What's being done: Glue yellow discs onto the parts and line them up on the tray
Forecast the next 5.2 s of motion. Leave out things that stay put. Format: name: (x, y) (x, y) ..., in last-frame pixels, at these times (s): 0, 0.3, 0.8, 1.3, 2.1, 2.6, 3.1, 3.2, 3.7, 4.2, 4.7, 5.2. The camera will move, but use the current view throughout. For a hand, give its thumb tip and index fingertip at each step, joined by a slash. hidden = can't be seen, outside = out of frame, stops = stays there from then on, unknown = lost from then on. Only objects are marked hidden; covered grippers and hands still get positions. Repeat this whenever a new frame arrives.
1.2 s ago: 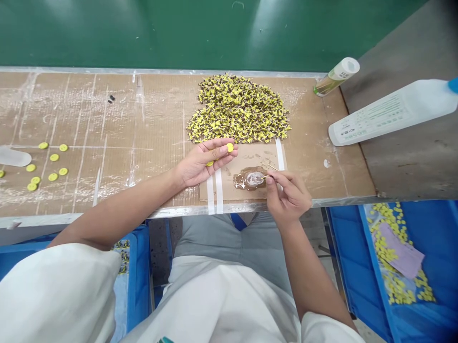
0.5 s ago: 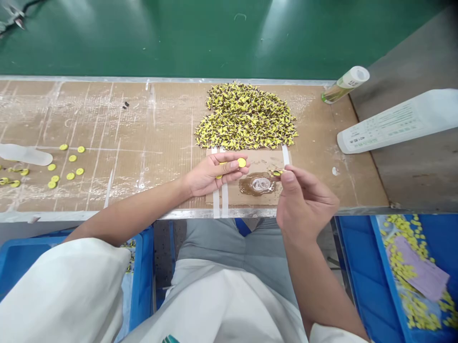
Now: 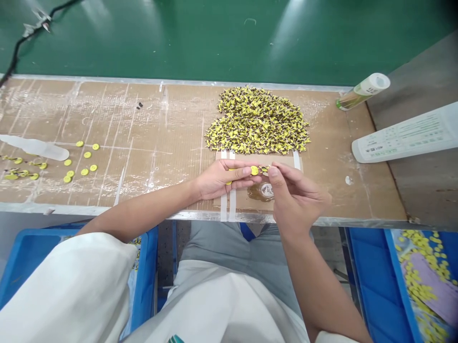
yellow disc: (254, 171) (254, 171) (253, 171) (253, 172) (232, 171) (218, 175) (199, 170) (197, 166) (196, 162) (194, 159) stops
small yellow and black part: (263, 171) (261, 170) (258, 171) (255, 172) (233, 172) (219, 176) (200, 171) (198, 167) (195, 161) (193, 156) stops
yellow disc: hidden hidden hidden hidden hidden hidden hidden hidden hidden hidden (191, 205) (219, 198)
handful of yellow discs: (230, 181) (229, 182) (229, 182) (231, 172) (202, 187) (188, 200) (173, 195) (175, 208) (162, 202) (173, 201) (195, 211) (205, 211)
left hand: (252, 170)/(259, 166) (253, 171)/(260, 168) (251, 170)/(257, 167) (251, 171)/(256, 168) (228, 183)/(232, 172) (212, 192)/(217, 176) (189, 184)/(192, 173) (176, 179)/(187, 173) (160, 193)/(170, 177) (168, 190)/(174, 184) (193, 191)/(197, 192) (215, 191)/(225, 185)
right hand: (272, 172)/(277, 164) (270, 173)/(273, 166) (265, 175)/(268, 168) (261, 176)/(262, 169) (237, 182)/(240, 173) (221, 187)/(222, 179) (198, 177)/(200, 167) (197, 171)/(198, 161) (192, 161)/(193, 156) (177, 215)/(175, 206) (198, 211)/(195, 201) (224, 198)/(232, 169)

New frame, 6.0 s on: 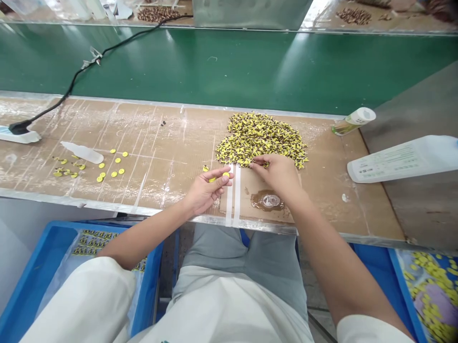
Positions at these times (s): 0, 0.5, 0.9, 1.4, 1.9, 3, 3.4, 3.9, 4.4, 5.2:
yellow disc: (226, 175) (243, 182) (251, 181) (249, 182) (249, 184) stops
small yellow and black part: hidden hidden (257, 164) (293, 162) (293, 196) (287, 200) (284, 200) (298, 202) (258, 188) (252, 186)
handful of yellow discs: (213, 180) (225, 181) (232, 188) (233, 183) (235, 181) (233, 186) stops
left hand: (229, 179)/(229, 169) (242, 184)/(247, 177) (250, 181)/(257, 180) (247, 183)/(255, 179) (247, 187)/(252, 181) stops
right hand: (252, 165)/(254, 161) (253, 167)/(254, 160) (258, 167)/(259, 160) (294, 165)/(293, 159) (292, 198)/(300, 194) (286, 204)/(293, 197) (283, 206)/(289, 196) (295, 203)/(306, 199) (262, 190)/(270, 186) (256, 191)/(264, 186)

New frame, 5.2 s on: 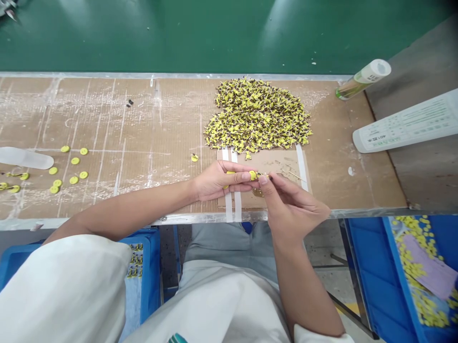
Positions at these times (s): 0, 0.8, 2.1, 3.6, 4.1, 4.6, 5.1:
yellow disc: (253, 175) (251, 173) (219, 184) hidden (202, 163) stops
small yellow and black part: (257, 175) (254, 173) (223, 184) hidden (201, 160) stops
yellow disc: hidden hidden hidden hidden hidden (189, 204) (208, 204)
handful of yellow discs: (228, 178) (227, 182) (192, 214) (169, 207) (171, 206) (180, 200) (190, 214)
left hand: (251, 176)/(256, 172) (249, 174)/(253, 172) (218, 203)/(218, 189) (164, 195)/(174, 179) (164, 194)/(173, 179) (177, 193)/(184, 183) (210, 217)/(210, 197)
right hand: (263, 182)/(272, 175) (257, 182)/(264, 174) (224, 198)/(229, 187) (205, 165)/(205, 152) (197, 183)/(197, 170) (195, 210)/(196, 193) (212, 208)/(215, 190)

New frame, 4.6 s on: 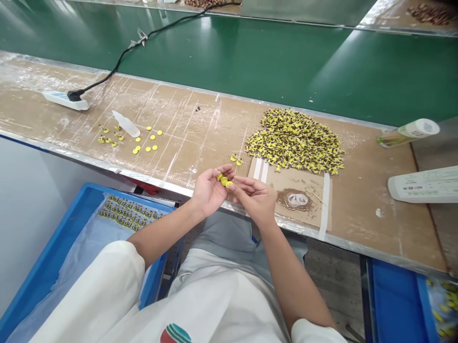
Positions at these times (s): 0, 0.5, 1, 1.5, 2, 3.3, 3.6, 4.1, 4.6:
yellow disc: (228, 184) (244, 186) (245, 186) (246, 177) (249, 176) (270, 180) (269, 180) (271, 181) (284, 195)
small yellow and black part: hidden hidden hidden hidden (294, 160) (313, 197) (313, 197) (314, 200) (298, 196)
handful of yellow discs: (223, 179) (231, 187) (233, 189) (231, 183) (232, 181) (256, 189) (256, 189) (256, 188) (262, 199)
left hand: (222, 174)/(230, 168) (246, 191)/(247, 182) (247, 188)/(250, 181) (244, 179)/(246, 171) (247, 179)/(249, 172) (270, 183)/(271, 175) (268, 183)/(270, 175) (270, 184)/(272, 177) (283, 197)/(285, 189)
right hand: (232, 188)/(234, 178) (247, 188)/(248, 181) (259, 188)/(267, 178) (269, 167)/(277, 167) (296, 165)/(298, 159) (315, 201)/(320, 198) (314, 201)/(319, 197) (320, 202)/(326, 198) (307, 198)/(311, 194)

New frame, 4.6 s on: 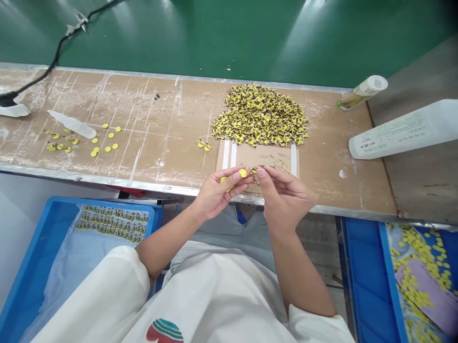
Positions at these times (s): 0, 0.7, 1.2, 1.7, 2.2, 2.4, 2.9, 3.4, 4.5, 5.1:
yellow disc: (243, 173) (243, 175) (243, 175) (243, 175) (236, 174) (233, 173) (228, 172) (217, 168) hidden (184, 149)
small yellow and black part: (253, 171) (249, 174) (247, 175) (245, 175) (237, 174) (235, 173) (229, 172) (218, 168) hidden (183, 146)
handful of yellow discs: (224, 181) (223, 181) (223, 181) (221, 182) (215, 184) (213, 183) (207, 183) (197, 180) (164, 180) (174, 178)
left hand: (241, 175)/(245, 167) (241, 176)/(246, 169) (242, 176)/(245, 170) (241, 177)/(245, 171) (236, 179)/(239, 171) (234, 179)/(237, 172) (226, 177)/(229, 170) (214, 173)/(216, 167) (160, 170)/(166, 166) (172, 171)/(177, 165)
right hand: (260, 172)/(265, 167) (255, 174)/(261, 169) (252, 178)/(259, 170) (250, 179)/(257, 171) (242, 177)/(247, 171) (240, 176)/(245, 170) (233, 174)/(238, 168) (220, 167)/(225, 161) (183, 152)/(186, 145) (179, 185)/(183, 176)

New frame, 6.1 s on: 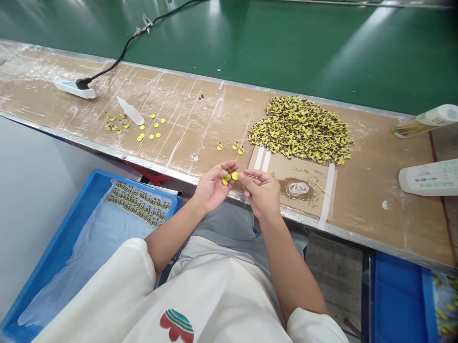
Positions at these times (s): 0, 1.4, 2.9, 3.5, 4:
yellow disc: (235, 175) (252, 181) (254, 167) (261, 164) (262, 163)
small yellow and black part: hidden hidden (328, 163) (330, 177) (327, 188)
handful of yellow discs: (226, 179) (238, 184) (240, 182) (247, 179) (253, 177)
left hand: (229, 175)/(234, 164) (253, 184)/(255, 176) (253, 169)/(254, 161) (261, 168)/(262, 159) (262, 165)/(263, 161)
right hand: (239, 176)/(243, 173) (265, 188)/(272, 177) (334, 166)/(328, 164) (334, 181)/(330, 177) (330, 189)/(336, 186)

